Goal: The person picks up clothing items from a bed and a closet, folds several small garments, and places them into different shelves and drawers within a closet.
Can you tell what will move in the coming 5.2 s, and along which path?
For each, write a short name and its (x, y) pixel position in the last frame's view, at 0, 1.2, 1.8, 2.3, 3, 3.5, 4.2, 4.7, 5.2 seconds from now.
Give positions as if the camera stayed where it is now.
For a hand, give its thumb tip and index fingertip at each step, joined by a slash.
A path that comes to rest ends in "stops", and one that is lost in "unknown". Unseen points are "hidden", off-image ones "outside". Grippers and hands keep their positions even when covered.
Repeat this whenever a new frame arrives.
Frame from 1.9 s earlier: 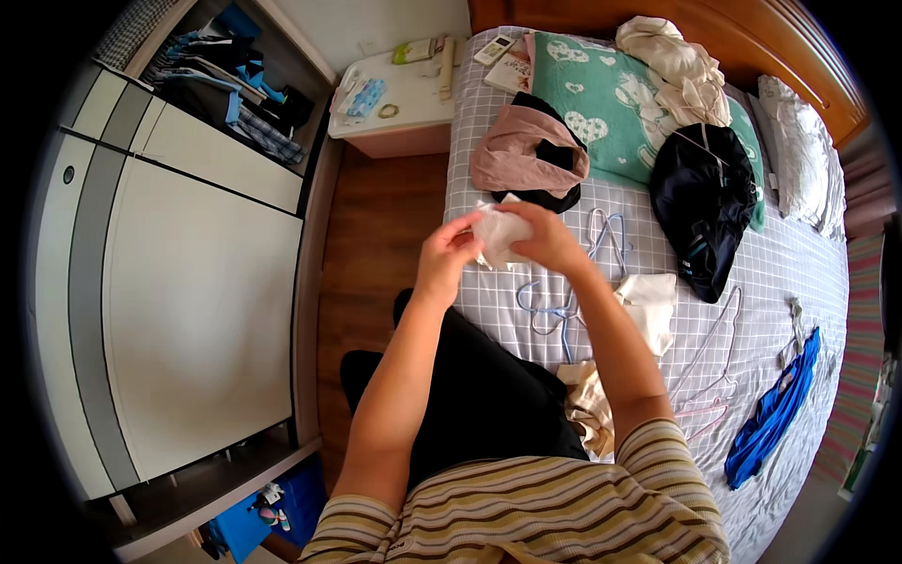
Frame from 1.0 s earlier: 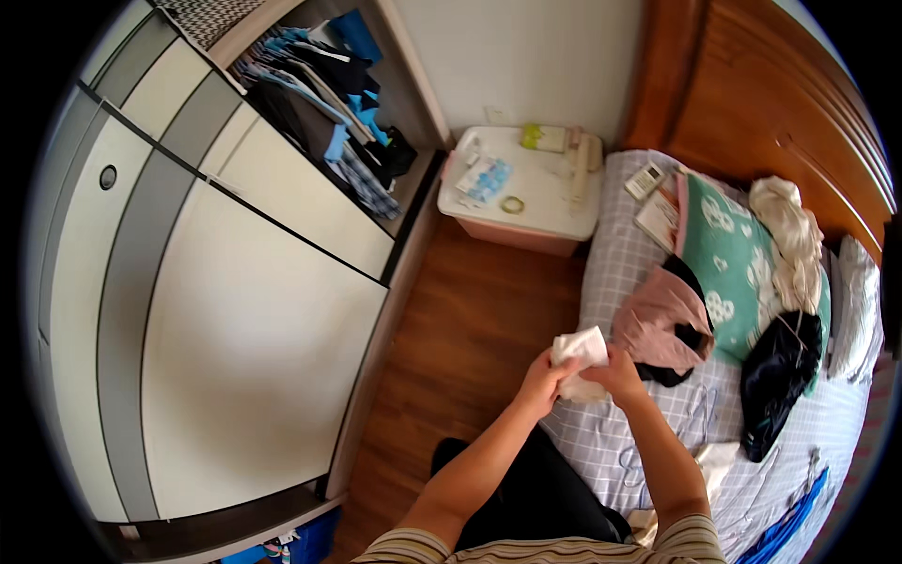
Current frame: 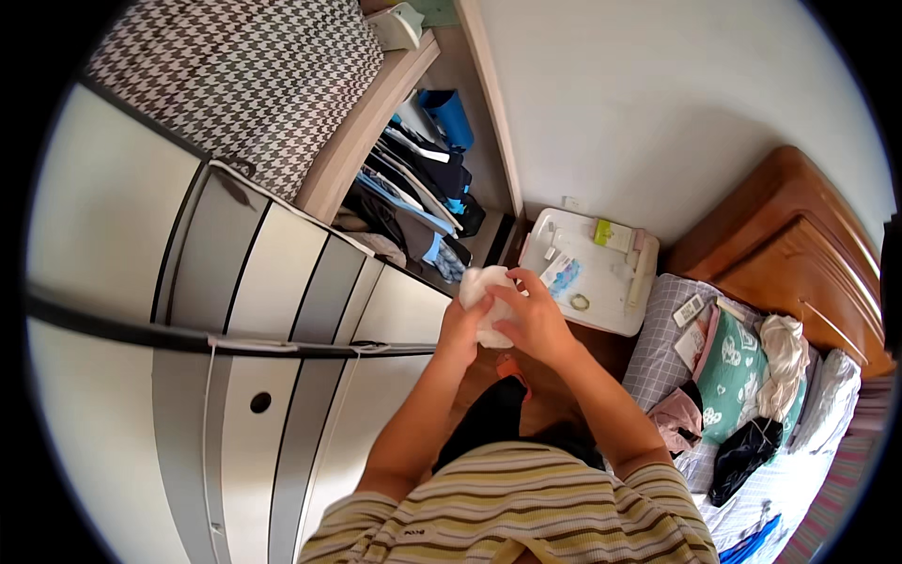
small white folded garment: (489, 302) (389, 145) (377, 164) (382, 162) (380, 120) hidden hidden hidden hidden
left hand: (490, 293)/(493, 280) (369, 133)/(376, 128) (352, 146)/(353, 141) (360, 143)/(361, 137) (370, 106)/(359, 107) (381, 114)/(379, 118) (510, 187)/(509, 174) (573, 405)/(577, 406) (639, 441)/(632, 426)
right hand: (505, 321)/(493, 286) (404, 111)/(402, 110) (376, 91)/(373, 84) (369, 111)/(366, 103) (431, 167)/(431, 150) (430, 179)/(428, 178) (525, 265)/(524, 267) (614, 465)/(609, 465) (666, 489)/(661, 489)

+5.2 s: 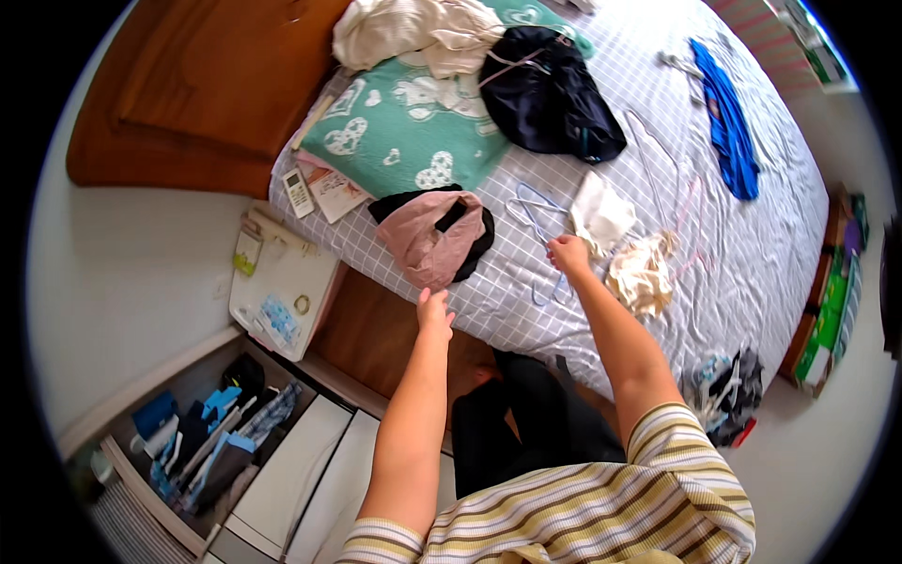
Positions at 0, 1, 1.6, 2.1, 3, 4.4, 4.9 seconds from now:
pink underwear: (427, 238) (538, 334) (510, 276) (501, 268) (522, 310) (538, 282) (533, 300)
left hand: (444, 291)/(430, 287) (502, 402)/(507, 372) (507, 343)/(488, 338) (472, 340)/(471, 337) (477, 398)/(473, 400) (533, 302)/(516, 294) (534, 325)/(530, 309)
right hand: (548, 242)/(547, 247) (575, 279)/(541, 256) (555, 287)/(549, 272) (549, 228)/(550, 223) (574, 218)/(558, 223) (564, 298)/(555, 274) (548, 308)/(532, 298)

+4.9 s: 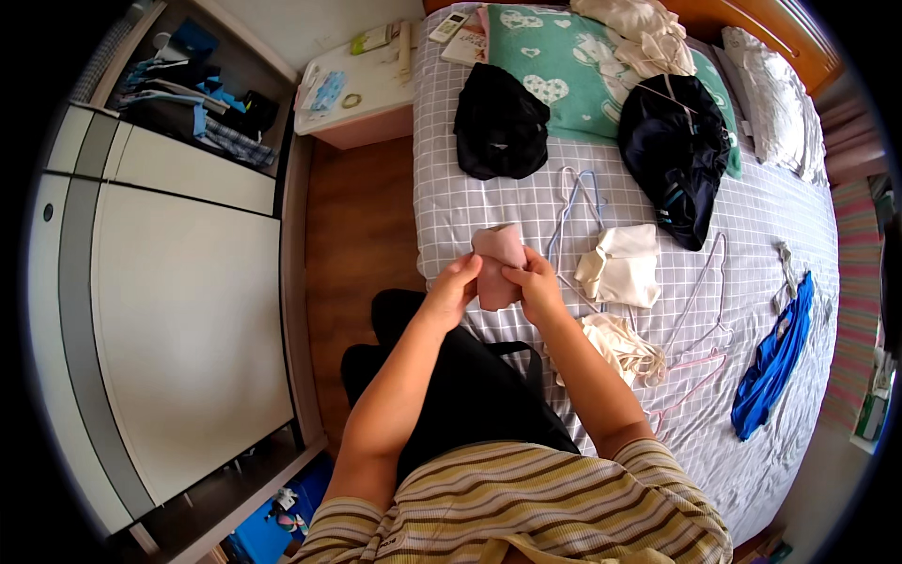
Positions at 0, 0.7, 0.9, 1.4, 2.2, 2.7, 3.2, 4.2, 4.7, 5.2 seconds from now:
pink underwear: (498, 264) (484, 238) (481, 243) (479, 265) stops
black underwear: (500, 123) (500, 123) (500, 123) (483, 105) (524, 263) (508, 225) (526, 215) (521, 195) (480, 210) (496, 235)
left hand: (478, 255)/(489, 254) (481, 254)/(475, 246) (490, 279)/(493, 248) (463, 247)/(452, 226) (511, 179)/(494, 162) (368, 181)/(345, 180) (433, 262)/(438, 252) (472, 180)/(478, 188) (471, 199)/(466, 188) (478, 202)/(485, 190)
right hand: (505, 266)/(502, 248) (487, 269)/(485, 235) (499, 217)/(498, 216) (510, 122)/(506, 111) (586, 199)/(588, 186) (677, 143)/(650, 121) (618, 255)/(612, 244) (529, 197)/(531, 165) (530, 229)/(521, 204) (507, 254)/(502, 203)

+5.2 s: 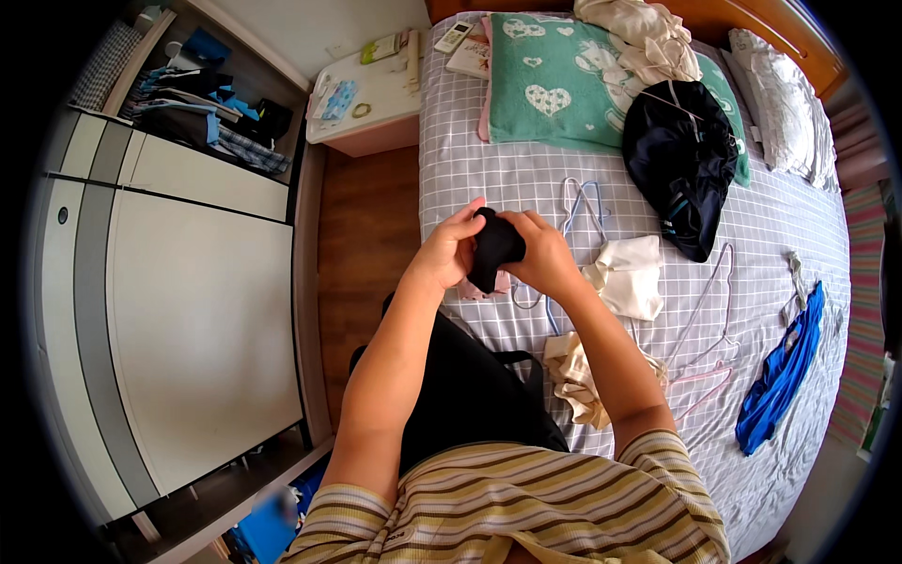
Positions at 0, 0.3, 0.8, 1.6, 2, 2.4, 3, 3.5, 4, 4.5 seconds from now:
pink underwear: (481, 286) (481, 286) (480, 253) (198, 108) (160, 45) (146, 16) (159, 6) hidden hidden hidden
black underwear: (495, 248) (513, 232) (537, 256) (227, 93) (157, 100) (178, 13) (161, 15) (151, 25) stops
left hand: (479, 214)/(488, 202) (439, 233)/(443, 227) (482, 261)/(473, 254) (222, 137)/(216, 133) (158, 100)/(158, 97) (157, 23)/(157, 20) (159, 14)/(159, 9) (152, 18)/(150, 14) (146, 24)/(148, 18) (141, 28)/(140, 28)
right hand: (507, 267)/(502, 216) (523, 228)/(525, 224) (544, 254)/(541, 251) (234, 95)/(228, 79) (154, 88)/(157, 84) (179, 9)/(184, 8) (165, 11)/(165, 8) (156, 20)/(153, 19) (156, 21)/(153, 25) (154, 23)/(150, 27)

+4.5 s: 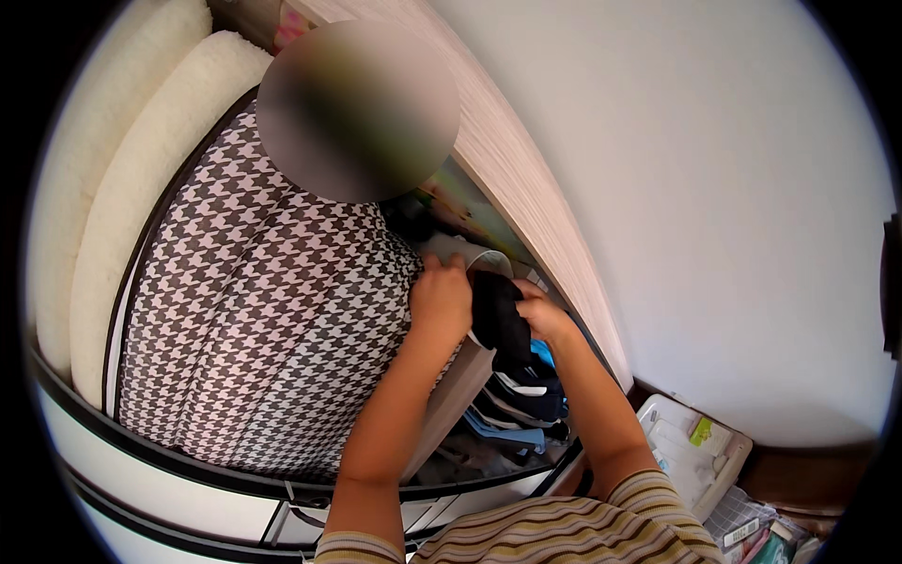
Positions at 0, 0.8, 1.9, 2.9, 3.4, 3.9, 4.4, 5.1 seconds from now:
black underwear: (499, 316) (483, 293) (479, 280) (478, 266) hidden hidden hidden hidden
white plastic container with flip lid: (483, 289) (482, 301) (478, 292) (473, 292) (443, 258) (441, 230) (449, 258) (469, 222)
left hand: (461, 278)/(457, 264) (457, 286)/(456, 270) (462, 284)/(459, 256) (443, 272)/(457, 251) (395, 214)/(402, 198) (480, 246)/(444, 202) (434, 255)/(426, 214) (408, 202)/(409, 159)
right hand: (501, 310)/(484, 290) (490, 296)/(485, 278) (488, 282)/(480, 275) (511, 336)/(482, 306) (445, 305)/(442, 249) (471, 290)/(488, 211) (444, 297)/(488, 232) (464, 270)/(521, 224)

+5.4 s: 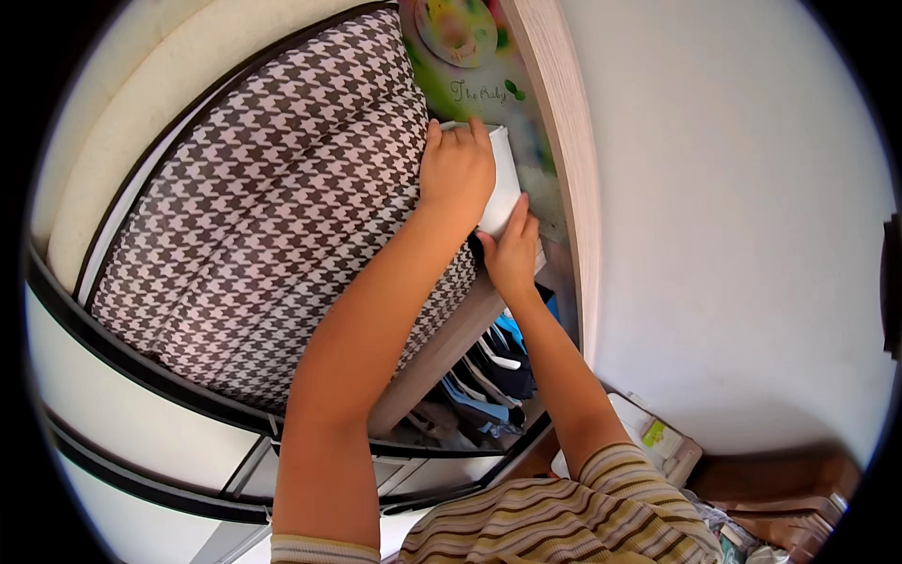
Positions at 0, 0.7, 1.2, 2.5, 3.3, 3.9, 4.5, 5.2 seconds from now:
left hand: (472, 153)/(471, 121) (461, 419)/(454, 422) outside outside outside outside outside outside
right hand: (482, 236)/(528, 196) (556, 373)/(554, 370) (436, 478)/(432, 473) outside outside outside outside outside

